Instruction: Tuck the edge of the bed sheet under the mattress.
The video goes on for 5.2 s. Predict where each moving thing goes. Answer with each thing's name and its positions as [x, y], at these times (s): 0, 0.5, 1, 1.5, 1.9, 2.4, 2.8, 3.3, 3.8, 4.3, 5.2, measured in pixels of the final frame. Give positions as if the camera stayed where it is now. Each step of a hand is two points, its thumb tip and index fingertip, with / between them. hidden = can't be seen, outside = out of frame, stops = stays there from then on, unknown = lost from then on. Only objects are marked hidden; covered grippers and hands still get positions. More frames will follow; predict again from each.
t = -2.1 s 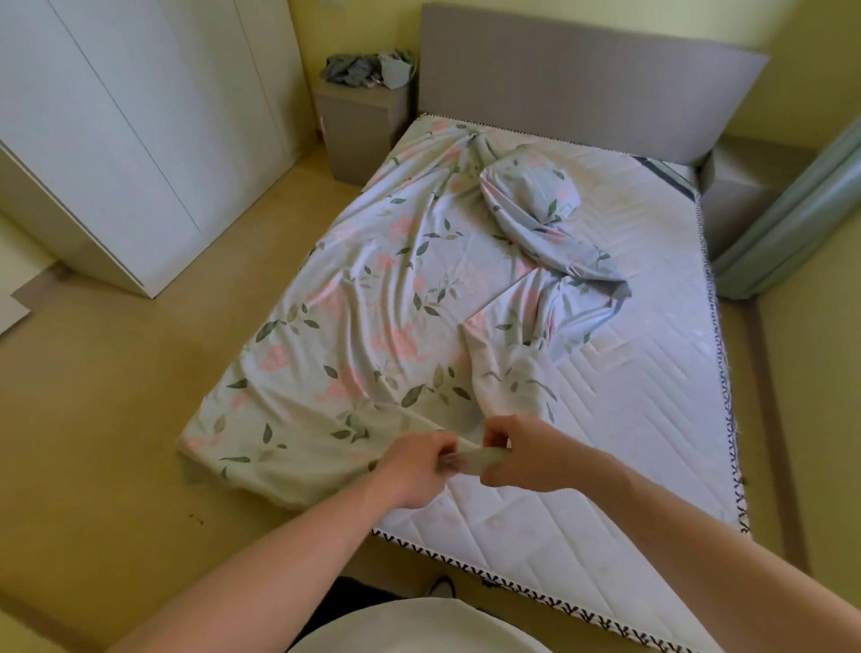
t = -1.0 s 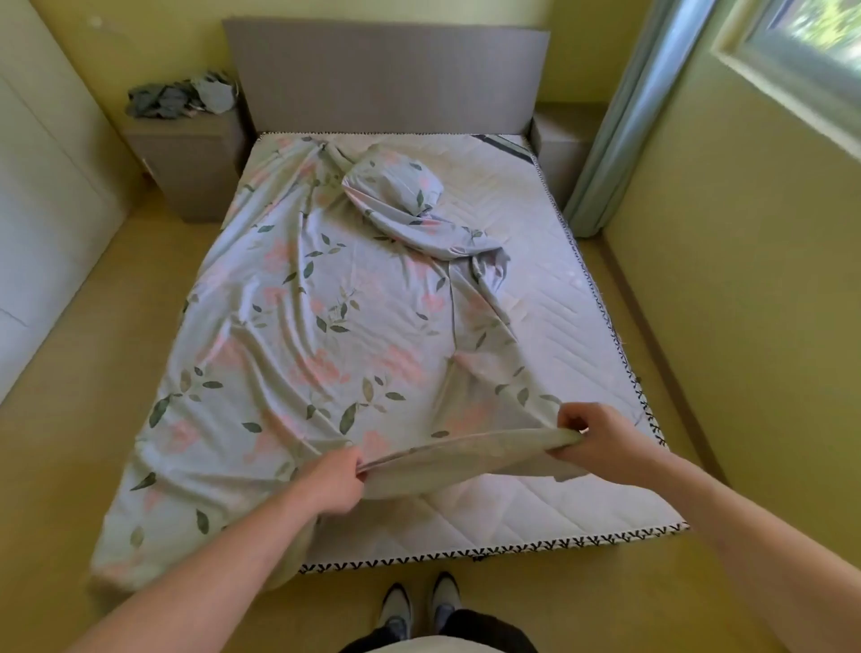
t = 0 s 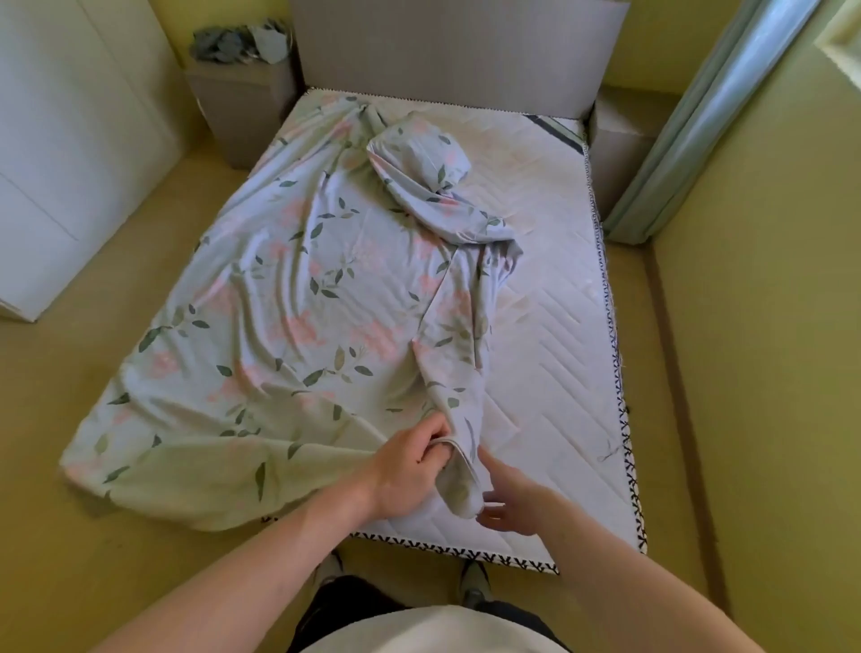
floral bed sheet: [309, 310] [350, 316] [393, 330] [422, 338] [431, 340] [364, 334] [381, 344] [417, 348] [494, 358] [528, 368] [519, 407]
left hand: [451, 438]/[442, 455] [408, 465]/[401, 486] [554, 464]/[563, 457] [580, 461]/[568, 478] [575, 481]/[563, 499] [552, 490]/[529, 509] [528, 546]/[503, 550] [527, 578]/[519, 579] [616, 528]/[594, 527] [624, 469]/[613, 462] [645, 467]/[637, 452]
right hand: [476, 436]/[477, 484] [552, 421]/[552, 419] [646, 446]/[648, 417] [598, 470]/[590, 507] [567, 458]/[534, 512] [583, 472]/[575, 483] [743, 559]/[748, 555] [744, 589]/[755, 590] [736, 591]/[732, 596] [723, 589]/[735, 580] [656, 580]/[658, 591]

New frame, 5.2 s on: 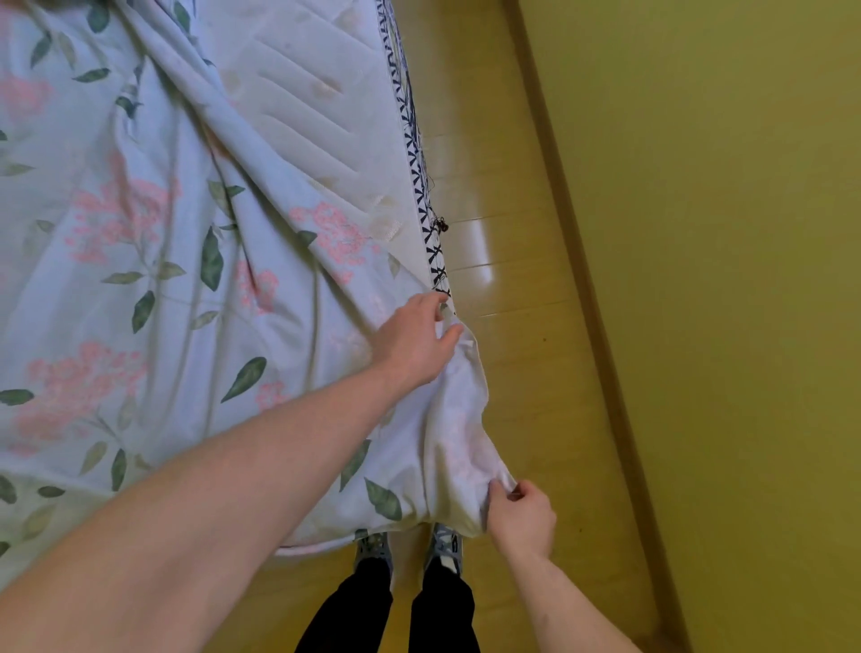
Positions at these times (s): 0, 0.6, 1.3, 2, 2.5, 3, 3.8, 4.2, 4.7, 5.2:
floral bed sheet: [175, 296] [151, 303] [107, 313] [77, 265] [121, 267] [114, 212] [31, 96] [39, 32] [39, 30] [101, 141]
left hand: [457, 322]/[447, 298] [316, 505]/[306, 506] [308, 427]/[285, 424] [410, 377]/[414, 338] [425, 323]/[393, 291] [475, 319]/[476, 294] [324, 96]/[303, 96] [366, 84]/[373, 68] [313, 56]/[304, 49] [424, 277]/[433, 305]
right hand: [498, 483]/[498, 503] [476, 449]/[482, 451] [480, 472]/[485, 480] [503, 484]/[506, 487] [554, 354]/[543, 352] [589, 259]/[582, 264] [421, 50]/[408, 56] outside outside [361, 85]/[337, 110]

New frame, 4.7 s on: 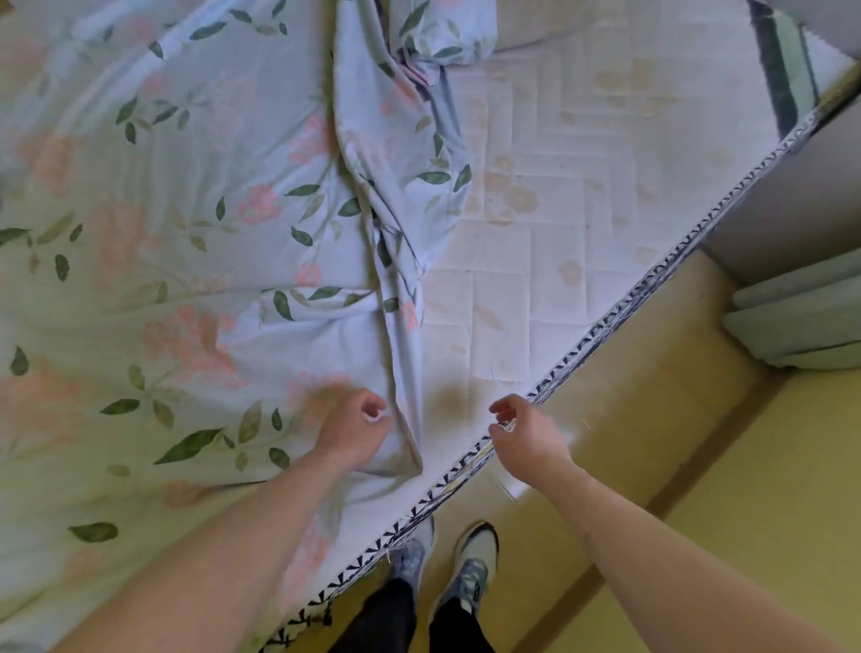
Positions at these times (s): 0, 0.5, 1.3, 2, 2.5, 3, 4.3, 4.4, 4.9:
floral bed sheet: [202, 283] [180, 344] [106, 467] [39, 555] [19, 577] [68, 552] [174, 421] [187, 417] [194, 396]
left hand: [387, 420]/[385, 412] outside outside outside outside outside [269, 629]/[199, 644] [270, 628]/[200, 643] [323, 562]/[287, 551]
right hand: [497, 422]/[491, 408] [363, 504]/[340, 484] [276, 638]/[242, 600] [252, 638]/[245, 650] [299, 605]/[255, 621] [309, 624]/[273, 600] [426, 426]/[440, 423] [440, 421]/[455, 417] [463, 407]/[463, 410]

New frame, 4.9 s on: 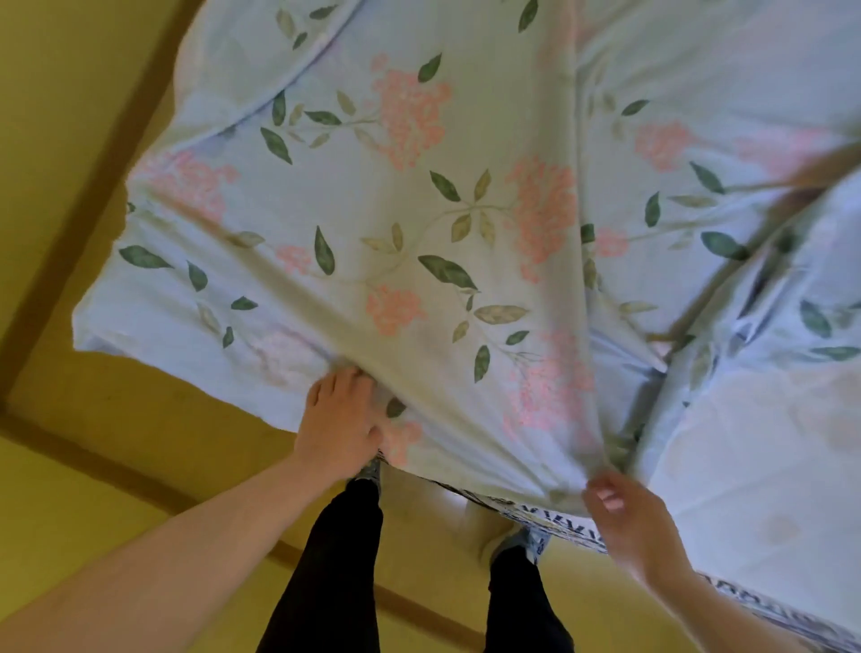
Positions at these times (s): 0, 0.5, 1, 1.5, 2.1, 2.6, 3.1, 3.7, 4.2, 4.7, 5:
floral bed sheet: [471, 229] [511, 246] [519, 258] [536, 255] [614, 274] [639, 274] [728, 270] [839, 222] outside outside outside
left hand: [381, 424]/[371, 383] [503, 489]/[512, 474] [498, 511]/[508, 506] [618, 520]/[610, 483] [637, 500]/[648, 492] [622, 524]/[631, 489] [721, 502]/[699, 488] [806, 385]/[812, 302] [777, 380]/[803, 301] [797, 365]/[826, 288] [808, 372]/[810, 283]
right hand: [586, 494]/[585, 496] [655, 450]/[659, 457] [708, 533]/[693, 532] [752, 469]/[747, 450] [809, 522]/[831, 518] outside outside outside outside outside outside

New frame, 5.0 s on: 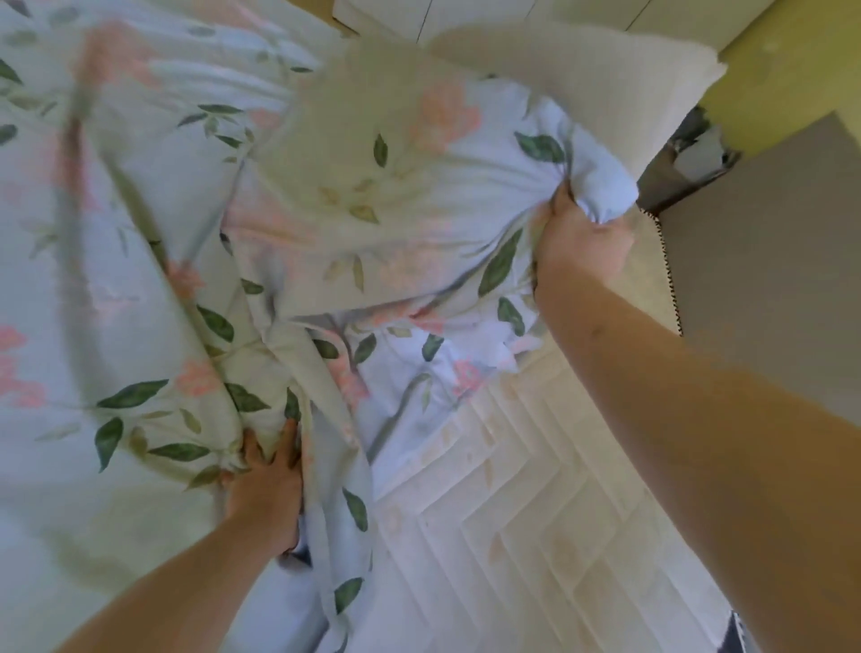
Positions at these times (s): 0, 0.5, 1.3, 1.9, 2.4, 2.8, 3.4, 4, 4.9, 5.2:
floral bed sheet: [229, 296] [250, 310] [340, 290] [338, 311] [256, 392] [44, 468] outside [145, 555] [532, 644] [488, 649]
beige square pillow: [572, 94] [548, 348] [564, 349] [853, 291] [493, 198] [394, 285] stops
left hand: [311, 524]/[302, 425] [338, 450]/[316, 436] [412, 422]/[397, 434] [459, 531]/[464, 519] [556, 640]/[582, 623] outside outside outside outside outside
right hand: [567, 188]/[572, 199] [551, 440]/[550, 462] [648, 388]/[635, 406] outside/[840, 292] [557, 227]/[546, 227] [377, 570]/[399, 533] outside outside outside outside

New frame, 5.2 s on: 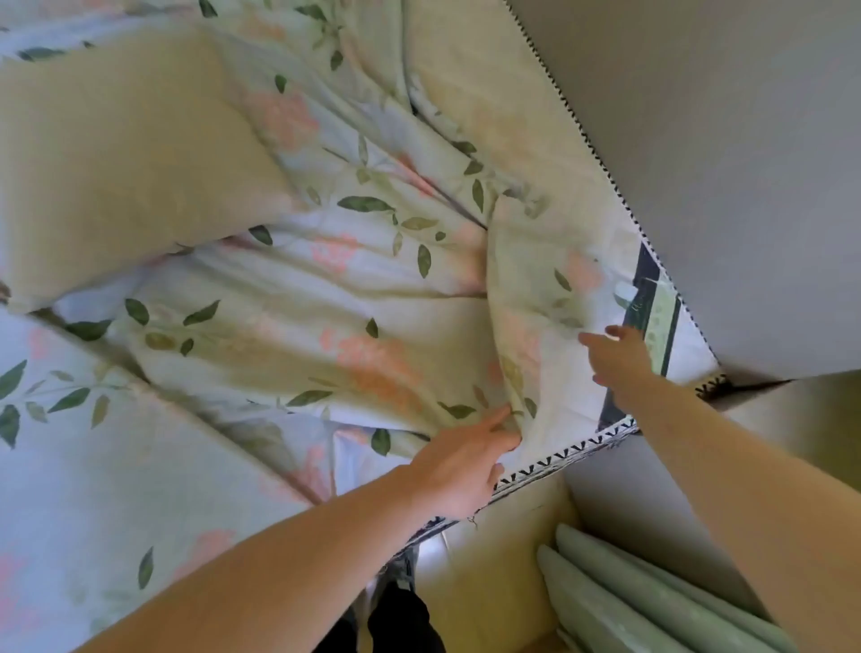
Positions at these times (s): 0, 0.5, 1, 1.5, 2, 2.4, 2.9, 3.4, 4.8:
floral bed sheet: [269, 350] [315, 346] [368, 298] [436, 278] [514, 310] [530, 319] [556, 327] [570, 295] [508, 245]
left hand: [490, 463]/[502, 455] [423, 485]/[423, 416] [428, 385]/[436, 386] [515, 341]/[513, 324] [543, 268]/[543, 241] [558, 239]/[569, 201] [564, 237]/[572, 215] [625, 161]/[618, 161] [545, 180]/[555, 169]
right hand: [576, 329]/[596, 330] [475, 338]/[517, 324] [530, 324]/[526, 329] [573, 429]/[580, 432] [670, 331]/[683, 318] [679, 360]/[685, 365] [725, 373]/[729, 367] [703, 358]/[703, 365] [586, 224]/[608, 212]

